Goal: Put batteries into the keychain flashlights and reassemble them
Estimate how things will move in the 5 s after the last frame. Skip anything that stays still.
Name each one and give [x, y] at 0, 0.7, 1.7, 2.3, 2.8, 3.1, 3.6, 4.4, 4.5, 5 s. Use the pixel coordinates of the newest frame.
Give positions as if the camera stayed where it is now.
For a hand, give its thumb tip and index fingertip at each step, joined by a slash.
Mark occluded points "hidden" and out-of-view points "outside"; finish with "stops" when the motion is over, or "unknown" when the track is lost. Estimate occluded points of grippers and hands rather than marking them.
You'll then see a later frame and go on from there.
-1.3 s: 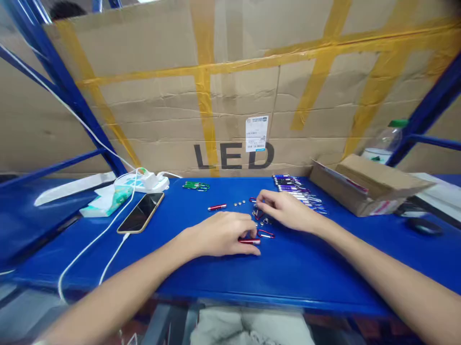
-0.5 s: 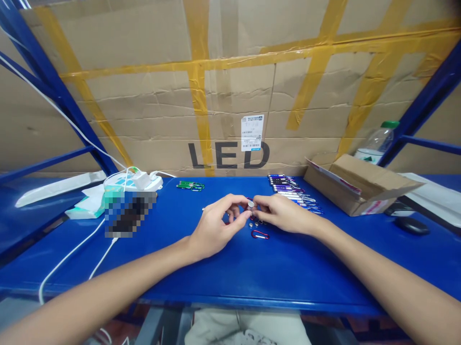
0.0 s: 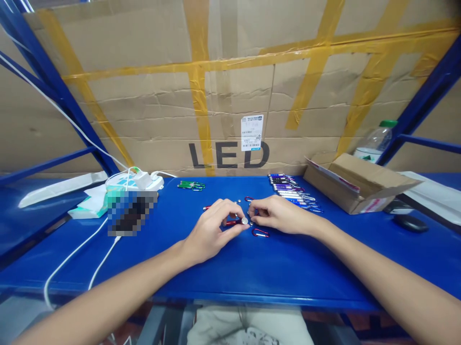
red flashlight body: [235, 222] [236, 220] [243, 236] [244, 231] [241, 226] [240, 226] [239, 222] [242, 212] [241, 210] [236, 206]
left hand: [247, 225]/[245, 219] [244, 223]/[250, 214] [254, 247]/[249, 236] [255, 239]/[248, 231] [249, 229]/[250, 223] [249, 224]/[248, 222] [248, 215]/[250, 214] [248, 218]/[243, 208] [247, 215]/[243, 206] [241, 202]/[239, 200]
right hand: [255, 219]/[254, 222] [257, 221]/[257, 224] [256, 225]/[255, 228] [258, 225]/[258, 225] [253, 213]/[255, 215] [252, 206]/[253, 205] [253, 197]/[251, 197] [254, 194]/[254, 196] [254, 194]/[253, 196] [252, 196]/[247, 196]

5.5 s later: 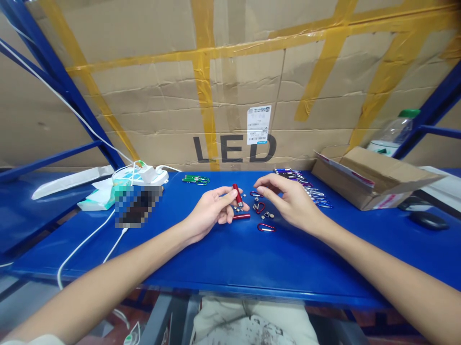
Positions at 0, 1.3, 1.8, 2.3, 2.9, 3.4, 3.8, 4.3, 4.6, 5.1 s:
red flashlight body: [238, 196] [242, 207] [243, 211] [241, 212] [246, 215] [246, 212] [247, 214] [247, 208] [235, 205] [241, 207]
left hand: [243, 189]/[243, 193] [252, 214]/[248, 207] [252, 218]/[249, 211] [252, 217]/[251, 212] [254, 220]/[253, 215] [251, 216]/[251, 212] [251, 219]/[253, 215] [250, 213]/[250, 207] [238, 210]/[238, 203] [249, 213]/[248, 210]
right hand: [259, 188]/[256, 190] [252, 205]/[249, 200] [251, 211]/[250, 206] [248, 213]/[250, 206] [257, 197]/[255, 198] [266, 211]/[258, 213] [264, 218]/[265, 219] [285, 212]/[276, 201] [334, 245]/[325, 237] [266, 211]/[259, 213]

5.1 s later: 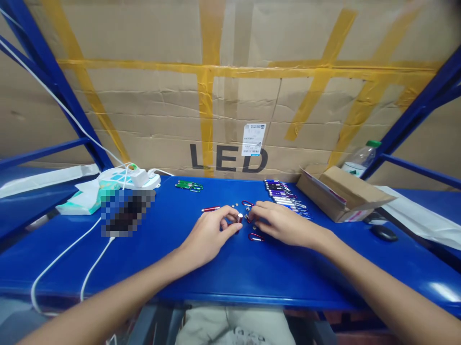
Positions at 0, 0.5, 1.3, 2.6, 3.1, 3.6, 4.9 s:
red flashlight body: [236, 218] [234, 218] [238, 223] [241, 230] [240, 228] [239, 229] [236, 227]
left hand: [244, 225]/[242, 221] [235, 220]/[233, 219] [242, 226]/[240, 223] [244, 230]/[241, 219] [243, 231]/[240, 221] [242, 232]/[243, 228] [243, 231]/[243, 229]
right hand: [257, 222]/[252, 223] [259, 220]/[254, 224] [264, 223]/[252, 217] [276, 236]/[260, 221] [259, 227]/[251, 226] [260, 227]/[255, 230] [245, 215]/[247, 217]

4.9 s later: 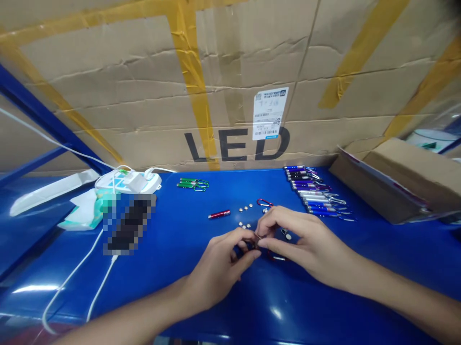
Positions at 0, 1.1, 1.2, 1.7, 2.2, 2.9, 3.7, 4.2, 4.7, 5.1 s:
red flashlight body: [249, 244] [250, 246] [250, 247] [254, 245] [254, 248] [253, 248] [251, 248] [252, 247] [249, 246] [238, 238]
silver flashlight end cap: hidden hidden hidden [280, 229] [278, 231] [264, 230] [257, 246] [275, 237] stops
left hand: [258, 252]/[259, 246] [259, 248]/[254, 241] [258, 250]/[255, 243] [260, 253]/[255, 240] [262, 259]/[258, 243] [260, 258]/[257, 246] [258, 255]/[258, 246] [252, 257]/[255, 249] [248, 256]/[251, 247] [241, 244]/[239, 234]
right hand: [260, 238]/[264, 241] [251, 249]/[261, 248] [254, 251]/[264, 245] [286, 246]/[291, 241] [284, 246]/[290, 245] [275, 248]/[273, 248] [265, 257]/[256, 254] unknown

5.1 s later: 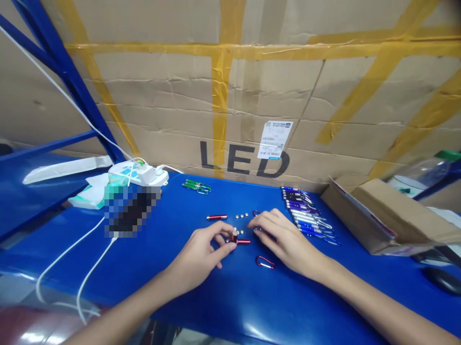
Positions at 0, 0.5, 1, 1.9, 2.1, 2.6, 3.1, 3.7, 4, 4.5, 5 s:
red flashlight body: [234, 238] [245, 245] [242, 244] [242, 245] [240, 244] [238, 245] [235, 245] [236, 246] [240, 250] [238, 245] [236, 247]
silver flashlight end cap: [265, 240] [264, 238] [264, 243] [258, 243] [254, 244] [253, 244] [250, 246] stops
left hand: [236, 242]/[235, 236] [249, 253]/[247, 244] [246, 250]/[245, 232] [247, 251]/[251, 245] [247, 251]/[252, 245] [245, 249]/[250, 244] [244, 250]/[247, 246] [240, 251]/[246, 247] [241, 254]/[245, 248] [241, 249]/[248, 245] [243, 252]/[248, 248]
right hand: [258, 232]/[251, 233] [266, 236]/[268, 239] [265, 246]/[264, 246] [259, 242]/[259, 240] [259, 244]/[260, 244] [263, 245]/[257, 244] [259, 249]/[255, 249] [256, 251]/[252, 252] [249, 250]/[255, 254] [252, 245]/[256, 246] [253, 247]/[255, 250]

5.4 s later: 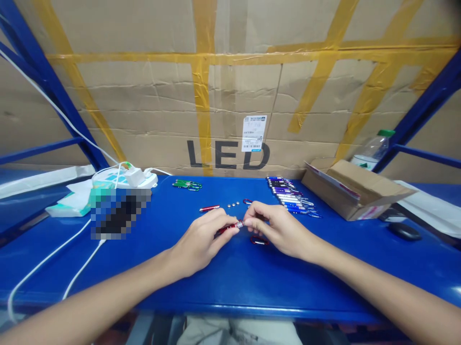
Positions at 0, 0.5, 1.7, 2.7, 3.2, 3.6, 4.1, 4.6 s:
red flashlight body: [229, 227] [235, 232] [228, 228] [229, 229] [224, 246] [223, 242] [228, 239] [234, 253]
red carabiner clip: [259, 241] [259, 241] [259, 241] [253, 224] [291, 245] [285, 233] [251, 226] [250, 240]
silver flashlight end cap: [241, 224] [242, 231] [242, 224] [241, 226] [237, 243] [235, 234] [240, 231] [247, 248]
left hand: [236, 229]/[240, 226] [235, 234]/[239, 232] [236, 230]/[239, 226] [235, 233]/[238, 228] [230, 246]/[235, 249] [227, 241]/[231, 241] [235, 238]/[238, 237] [242, 252]/[248, 250]
right hand: [244, 219]/[250, 227] [238, 227]/[251, 233] [250, 229]/[254, 227] [257, 226]/[249, 225] [298, 247]/[288, 244] [288, 240]/[281, 236] [256, 232]/[247, 228] [252, 242]/[246, 238]

